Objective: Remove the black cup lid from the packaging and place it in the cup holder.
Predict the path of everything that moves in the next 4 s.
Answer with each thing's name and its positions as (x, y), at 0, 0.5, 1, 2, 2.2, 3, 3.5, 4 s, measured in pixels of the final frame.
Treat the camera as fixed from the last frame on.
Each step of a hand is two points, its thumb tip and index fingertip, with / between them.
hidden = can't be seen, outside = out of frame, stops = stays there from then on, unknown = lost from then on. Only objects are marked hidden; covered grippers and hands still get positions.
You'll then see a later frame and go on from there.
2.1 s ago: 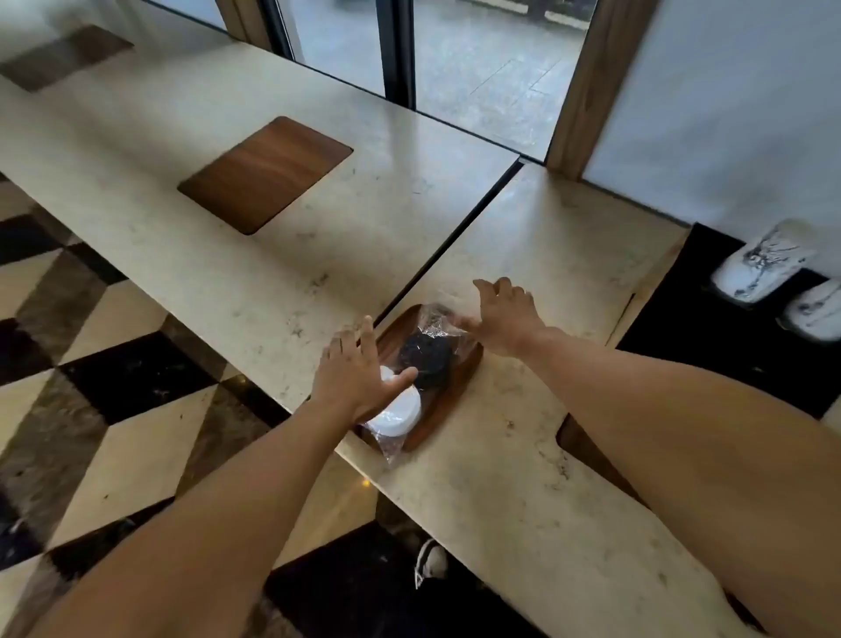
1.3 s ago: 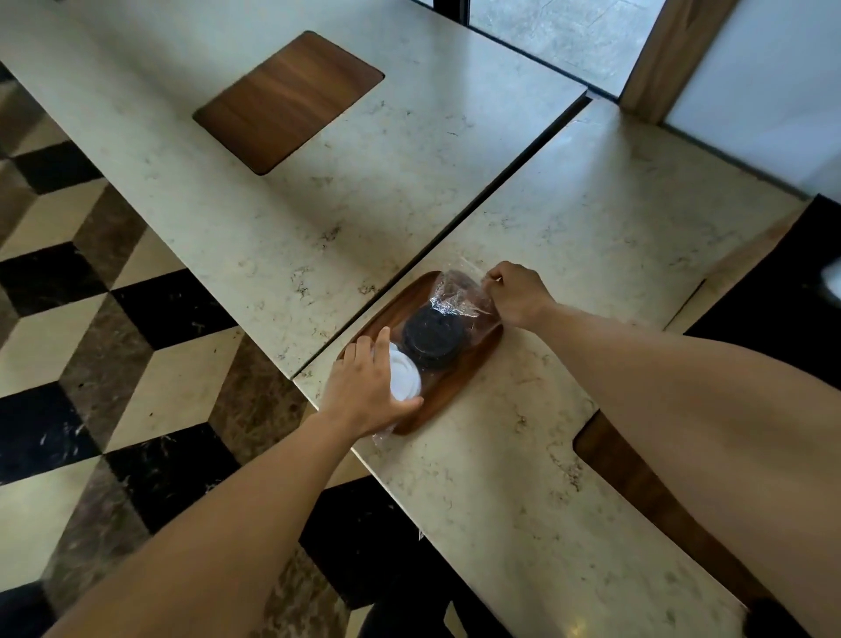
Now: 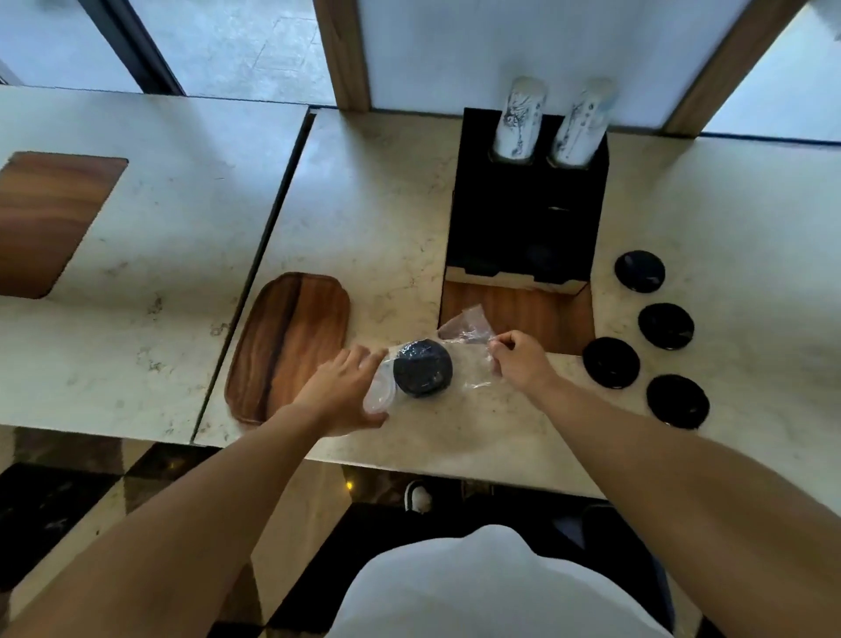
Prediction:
clear plastic bag: (428, 364) (458, 385) (468, 380) (485, 390) (486, 390) (489, 388) stops
black cup lid: (422, 367) (452, 385) (459, 381) (469, 390) stops
white cup lid: (377, 387) (404, 396) (399, 394) (390, 390) stops
left hand: (391, 423)/(385, 350) (411, 432)/(417, 357) (470, 400)/(452, 339) (490, 405)/(471, 352) (490, 406)/(470, 353) (491, 405)/(470, 352) (492, 407)/(472, 351) (487, 413)/(472, 349)
right hand: (496, 342)/(493, 348) (526, 379)/(522, 382) (518, 361)/(526, 363) (503, 378)/(511, 382) (507, 378)/(514, 384) (557, 370)/(555, 376) (521, 369)/(524, 353) (517, 356)/(517, 365)

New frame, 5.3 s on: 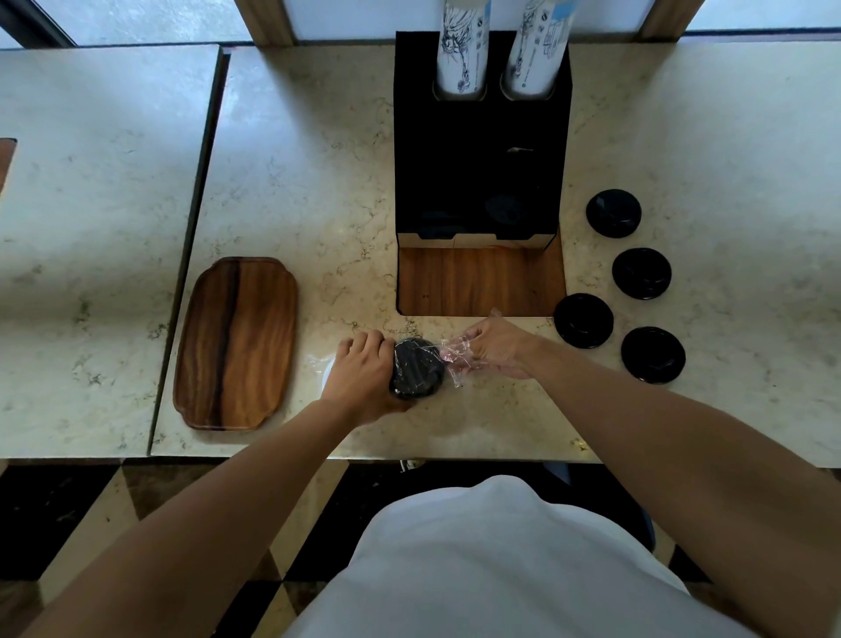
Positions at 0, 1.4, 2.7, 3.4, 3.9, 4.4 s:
clear plastic bag: (423, 364) (420, 357) (433, 332) stops
black cup lid: (415, 367) (453, 352) (527, 180) (516, 180) (510, 191) (512, 191)
left hand: (415, 406)/(388, 348) (417, 398)/(388, 340) (415, 369)/(391, 317) stops
right hand: (458, 368)/(451, 353) (473, 346)/(472, 348) (538, 193)/(540, 204) (526, 193)/(532, 199) (523, 202)/(530, 204) (526, 205)/(530, 204)

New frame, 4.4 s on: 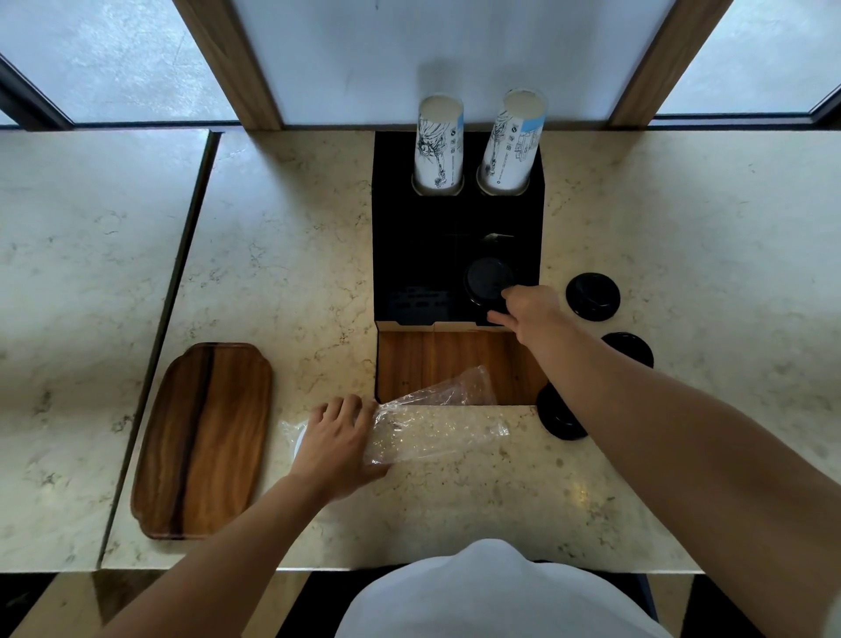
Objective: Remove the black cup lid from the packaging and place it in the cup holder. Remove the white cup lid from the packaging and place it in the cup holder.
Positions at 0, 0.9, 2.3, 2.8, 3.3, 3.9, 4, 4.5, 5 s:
clear plastic bag: (410, 425) (410, 428) (401, 427) (399, 427) (402, 426) (405, 421) (401, 425) (375, 439) (370, 451)
white cup lid: hidden hidden hidden (356, 452) (361, 450) (379, 442) (385, 440) (417, 417) (414, 430)
right hand: (504, 294)/(510, 290) (470, 407)/(454, 409) (409, 424)/(396, 427) (383, 440)/(390, 447) (382, 439)/(394, 454) (409, 440)/(398, 434) (420, 437)/(407, 431) (438, 413)/(446, 414) (449, 434)/(449, 430)

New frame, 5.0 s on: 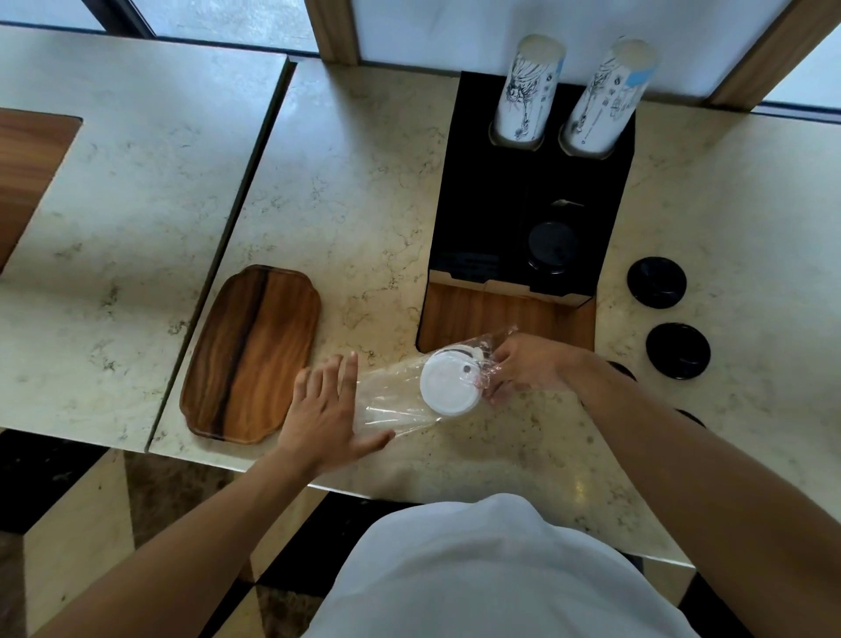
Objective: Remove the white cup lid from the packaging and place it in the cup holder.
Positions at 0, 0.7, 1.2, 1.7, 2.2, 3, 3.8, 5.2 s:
clear plastic bag: (407, 392) (410, 401) (409, 402) (410, 402) (387, 389) (345, 348) (338, 348) (338, 348)
white cup lid: (451, 381) (442, 387) (455, 387) (479, 374) (480, 344) (456, 326) (469, 258) (473, 240)
left hand: (387, 427)/(349, 358) (402, 415)/(391, 414) (400, 422)/(390, 416) (401, 428)/(411, 393) (372, 419)/(375, 380) (358, 368)/(344, 350) (447, 250)/(438, 250) (460, 201)/(466, 235)
right hand: (486, 391)/(485, 388) (454, 380)/(466, 388) (471, 382)/(474, 375) (496, 371)/(498, 352) (496, 352)/(496, 342) (471, 332)/(476, 334) (482, 265)/(499, 265) (473, 243)/(475, 256)

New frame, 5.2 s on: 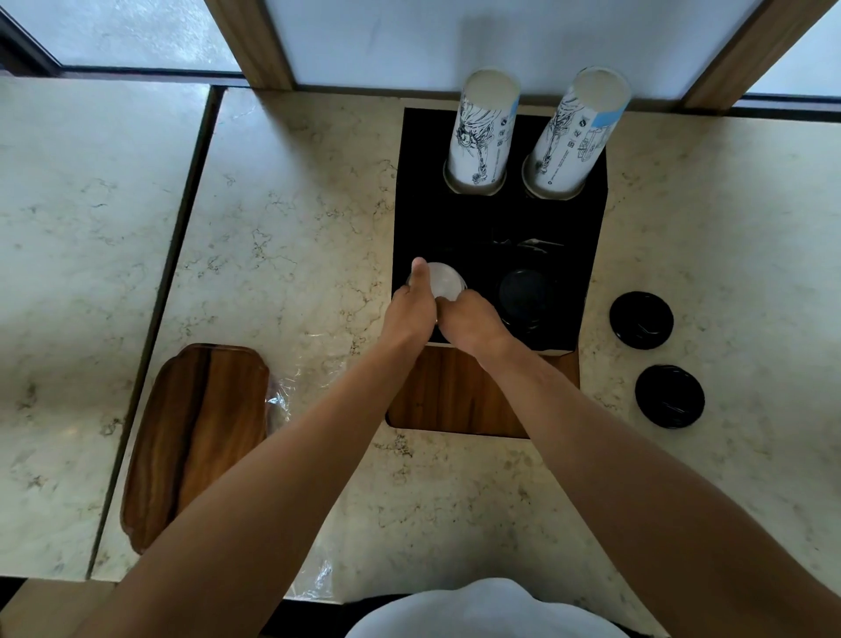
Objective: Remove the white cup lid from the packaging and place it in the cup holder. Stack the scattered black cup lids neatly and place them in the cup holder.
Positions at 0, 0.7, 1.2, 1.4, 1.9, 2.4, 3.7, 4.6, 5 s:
black cup lid: (684, 487) (684, 487) (684, 487) (684, 487) (684, 487) (684, 487) (669, 488) (560, 500) (552, 505)
left hand: (417, 258)/(431, 286) (422, 272)/(435, 286) (403, 368)/(401, 354) (421, 399)/(411, 378) (514, 440)/(497, 415) (563, 440)/(536, 422) (542, 501)/(541, 484) (523, 500)/(544, 495) (546, 507)/(550, 504)
right hand: (438, 301)/(442, 310) (453, 293)/(477, 263) (508, 383)/(530, 353) (521, 421)/(544, 391) (596, 496)/(624, 459) (609, 473)/(639, 418) (651, 519)/(685, 465) (554, 544)/(590, 468) (540, 549)/(575, 475)

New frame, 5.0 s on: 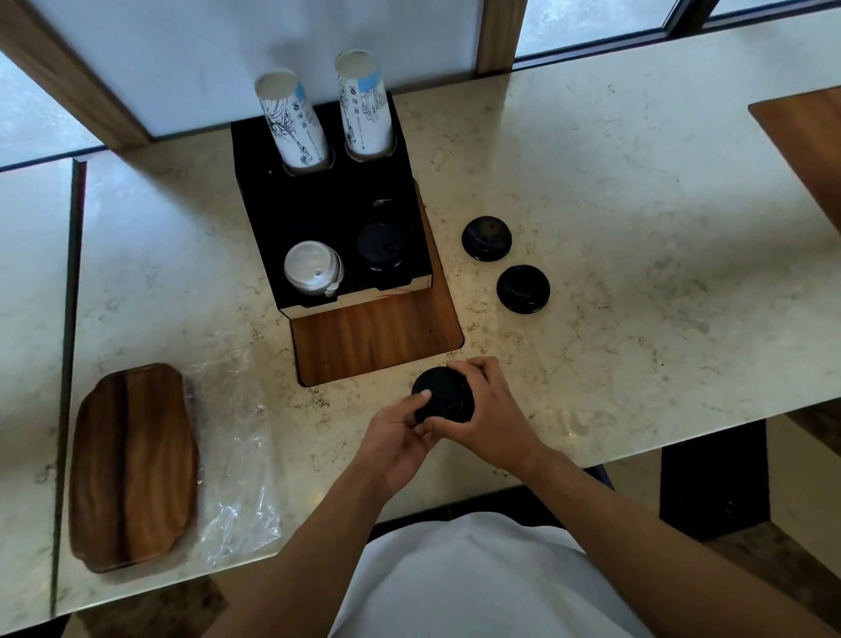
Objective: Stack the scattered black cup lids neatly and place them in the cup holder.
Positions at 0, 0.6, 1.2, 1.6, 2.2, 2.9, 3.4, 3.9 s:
black cup lid: (443, 396) (453, 373) (456, 343) (446, 341) hidden hidden hidden hidden
black cup lid: (523, 289) (523, 289) (522, 288) (519, 288) (445, 342) (444, 334) (446, 311) (439, 315)
left hand: (428, 392)/(438, 393) (429, 365)/(441, 366) (438, 336)/(444, 332) (430, 332)/(435, 330) (418, 345)/(432, 338) (431, 324)/(433, 324) (426, 297)/(435, 299) (421, 302)/(424, 304)
right hand: (426, 421)/(449, 363) (443, 399)/(459, 338) (505, 307)/(519, 281) (510, 301)/(521, 272) (450, 365)/(438, 302) (456, 311)/(452, 296) (460, 284)/(454, 279) (479, 258)/(487, 231)

